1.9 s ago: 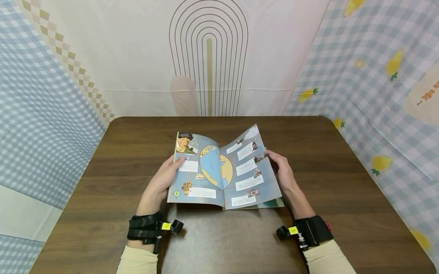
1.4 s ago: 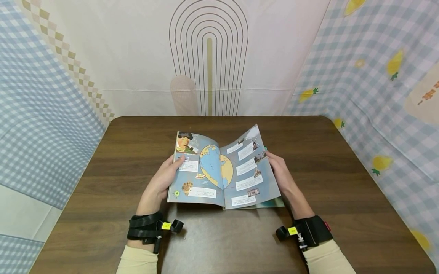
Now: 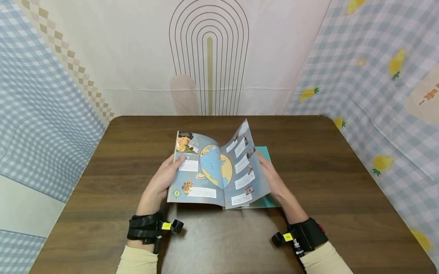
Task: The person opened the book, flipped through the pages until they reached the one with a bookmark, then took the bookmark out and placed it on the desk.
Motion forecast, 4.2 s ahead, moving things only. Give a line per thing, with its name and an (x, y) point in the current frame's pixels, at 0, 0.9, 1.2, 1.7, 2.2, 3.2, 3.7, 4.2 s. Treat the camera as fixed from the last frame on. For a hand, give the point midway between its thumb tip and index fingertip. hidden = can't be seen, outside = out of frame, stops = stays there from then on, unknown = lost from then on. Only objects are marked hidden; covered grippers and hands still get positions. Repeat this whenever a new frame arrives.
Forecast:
right hand: (251, 155) (245, 163) (243, 163) (239, 164) (235, 166) (223, 178) (216, 188) (216, 188)

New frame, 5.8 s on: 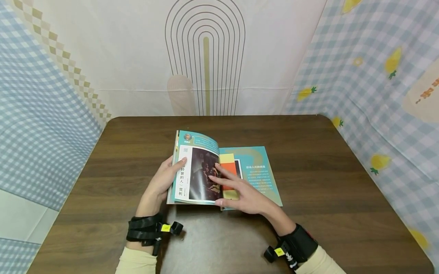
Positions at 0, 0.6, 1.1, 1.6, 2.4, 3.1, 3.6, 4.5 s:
left hand: (188, 155) (187, 156) (185, 156) (183, 159) stops
right hand: (214, 188) (214, 188) (215, 187) (224, 177) (248, 157) stops

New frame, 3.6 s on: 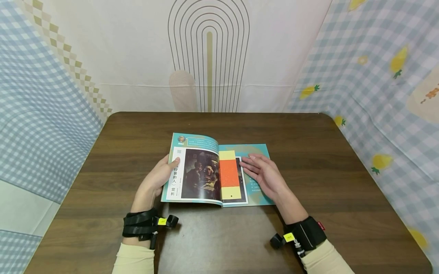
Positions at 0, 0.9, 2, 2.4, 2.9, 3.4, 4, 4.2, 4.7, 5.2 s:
right hand: (252, 155) (250, 155) (248, 155) (243, 158) (237, 161) (234, 164) (233, 171) stops

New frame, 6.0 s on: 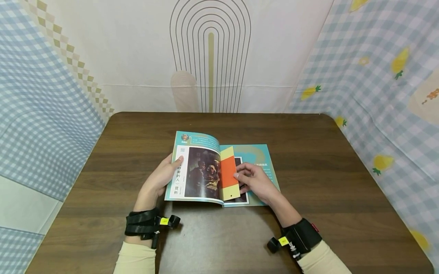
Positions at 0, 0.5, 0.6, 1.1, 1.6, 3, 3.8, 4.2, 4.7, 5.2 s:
orange and yellow bookmark: (229, 172) (230, 172) (230, 172) (230, 172) (230, 172) (236, 165) (244, 160) (248, 159) (250, 157) (256, 156)
right hand: (235, 173) (235, 173) (235, 173) (235, 173) (236, 173) (244, 168) (253, 162) (256, 161) (259, 159) (265, 157)

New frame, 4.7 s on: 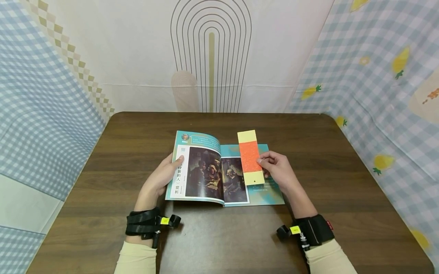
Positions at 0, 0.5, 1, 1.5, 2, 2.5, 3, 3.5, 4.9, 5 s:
orange and yellow bookmark: (250, 157) (256, 156) (266, 153) (274, 153) (282, 156) (281, 159) stops
right hand: (259, 159) (265, 157) (275, 154) (284, 152) (292, 156) (292, 158) (293, 160) stops

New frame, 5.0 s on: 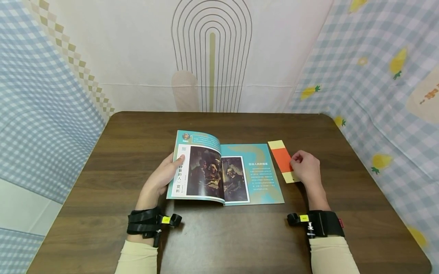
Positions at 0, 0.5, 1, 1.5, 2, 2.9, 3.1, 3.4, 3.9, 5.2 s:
illustrated art book: (222, 170) (223, 170) (225, 169) (227, 167) (232, 167) stops
left hand: (186, 153) (187, 149) (186, 146) (175, 136) (174, 136) (183, 139) (186, 140) (189, 142) (193, 145) unknown
right hand: (294, 160) (291, 146) (279, 143) unknown

